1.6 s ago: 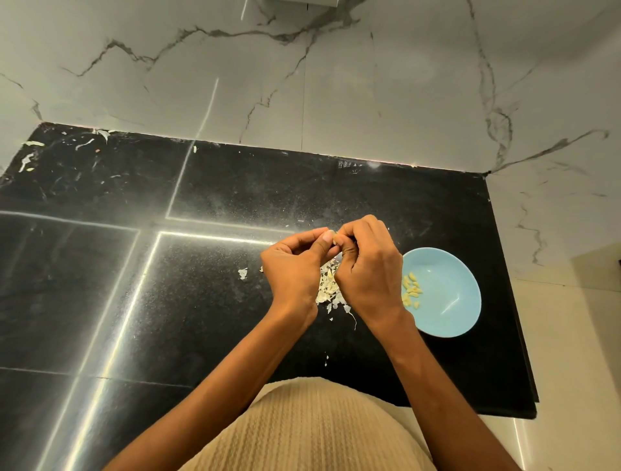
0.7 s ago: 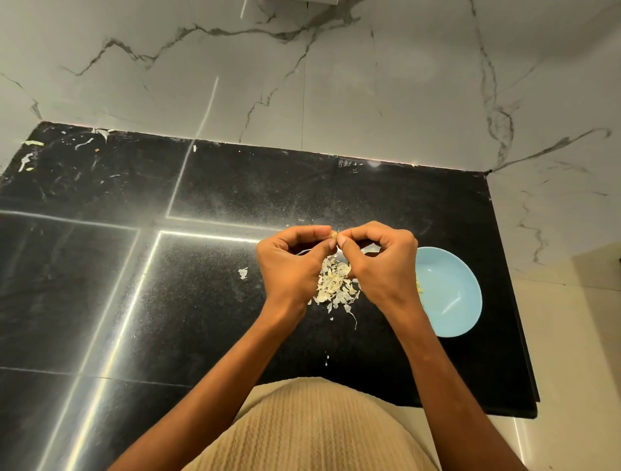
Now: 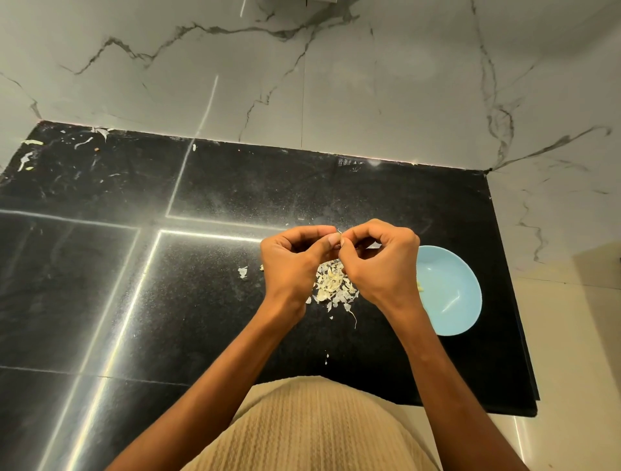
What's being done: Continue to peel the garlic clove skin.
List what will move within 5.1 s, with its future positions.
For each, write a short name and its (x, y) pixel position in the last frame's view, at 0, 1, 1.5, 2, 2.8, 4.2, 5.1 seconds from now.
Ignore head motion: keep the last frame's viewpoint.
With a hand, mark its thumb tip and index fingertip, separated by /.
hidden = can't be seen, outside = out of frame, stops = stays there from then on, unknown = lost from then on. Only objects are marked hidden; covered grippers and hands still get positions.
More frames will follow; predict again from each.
small garlic clove: (340, 236) (340, 237) (344, 239) (345, 241) (347, 241) (338, 254) (380, 265)
left hand: (337, 238)/(333, 232) (337, 239)/(337, 236) (337, 240)/(341, 236) (340, 239)/(341, 238) (341, 235)/(344, 240) (325, 239)/(321, 235) (365, 276)/(375, 265)
right hand: (340, 235)/(340, 238) (339, 239)/(339, 239) (346, 235)/(345, 237) (340, 237)/(345, 244) (344, 237)/(348, 242) (337, 250)/(345, 249) (381, 265)/(383, 259)

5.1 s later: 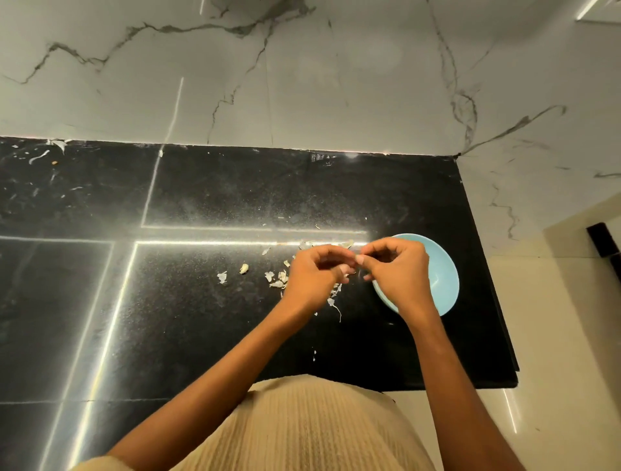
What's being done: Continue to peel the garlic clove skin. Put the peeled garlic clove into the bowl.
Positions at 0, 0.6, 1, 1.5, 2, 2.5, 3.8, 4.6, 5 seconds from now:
plump pale garlic clove: (244, 268) (244, 268) (244, 268) (244, 268) (246, 268) (268, 263) (286, 261) (290, 253) (295, 254)
left hand: (344, 270)/(352, 258) (346, 298)/(353, 280) (256, 299)/(257, 279) (248, 292)/(245, 271) (244, 269)/(245, 271) (268, 263)/(274, 274) (289, 262)/(292, 267) (291, 255)/(291, 252) (292, 263)/(300, 261)
right hand: (359, 257)/(360, 251) (371, 266)/(365, 258) (299, 285)/(294, 280) (293, 282)/(291, 277) (286, 275)/(280, 268) (276, 266)/(272, 262) (290, 260)/(289, 258) (296, 254)/(298, 247) (301, 251)/(303, 255)

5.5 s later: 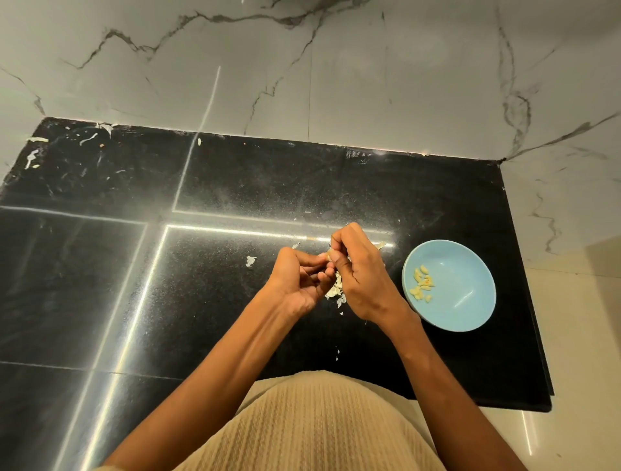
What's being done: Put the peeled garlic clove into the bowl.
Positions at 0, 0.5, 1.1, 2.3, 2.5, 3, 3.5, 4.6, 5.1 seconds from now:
plump pale garlic clove: (328, 255) (329, 240) (334, 240) (344, 243) (343, 239) (344, 241) stops
left hand: (327, 268)/(337, 261) (330, 251)/(333, 246) (332, 243)/(332, 234) (338, 246)/(342, 241) (343, 247)/(345, 238) (341, 245)/(345, 239) (338, 244)/(342, 234) (344, 249)/(348, 239) (340, 249)/(340, 243)
right hand: (336, 249)/(333, 253) (342, 249)/(344, 252) (346, 241)/(344, 238) (350, 239)/(348, 240) (350, 238)/(347, 240) (351, 238)/(349, 235) (344, 244)/(341, 243) (353, 241)/(350, 245) (359, 239)/(356, 242)

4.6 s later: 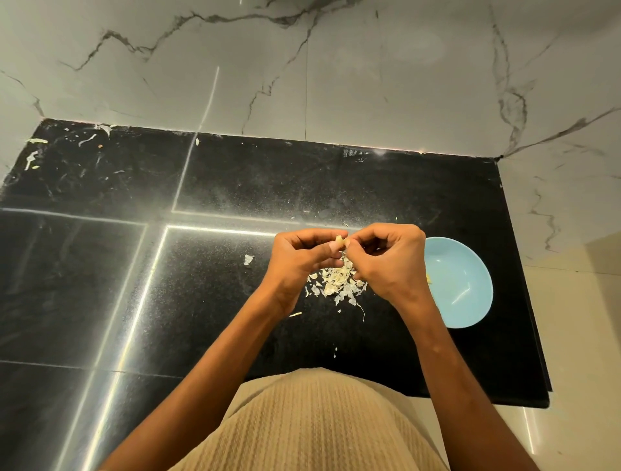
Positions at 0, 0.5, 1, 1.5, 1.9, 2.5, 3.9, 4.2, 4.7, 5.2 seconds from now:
left hand: (340, 245)/(343, 236) (336, 246)/(336, 240) (336, 248)/(339, 241) (336, 250)/(333, 244) (334, 250)/(335, 243) (335, 242)/(335, 237) (333, 243)/(340, 237) (332, 244)/(341, 236) (333, 236)/(333, 232) (338, 242)/(341, 240)

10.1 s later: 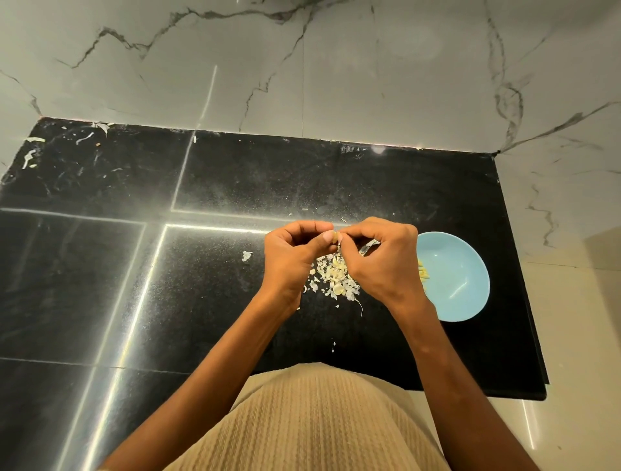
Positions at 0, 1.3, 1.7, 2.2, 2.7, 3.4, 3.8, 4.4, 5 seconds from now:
plump pale garlic clove: (337, 236) (339, 233) (337, 234) (337, 230) (338, 232) (333, 233) (339, 237) (341, 233) (353, 233)
right hand: (341, 231)/(337, 236) (347, 227)/(344, 228) (339, 234)/(341, 230) (340, 225)/(341, 230) (345, 229)/(344, 238) (337, 232)/(335, 234) (342, 238)/(333, 239) (348, 232)/(342, 235) (355, 229)/(351, 242)

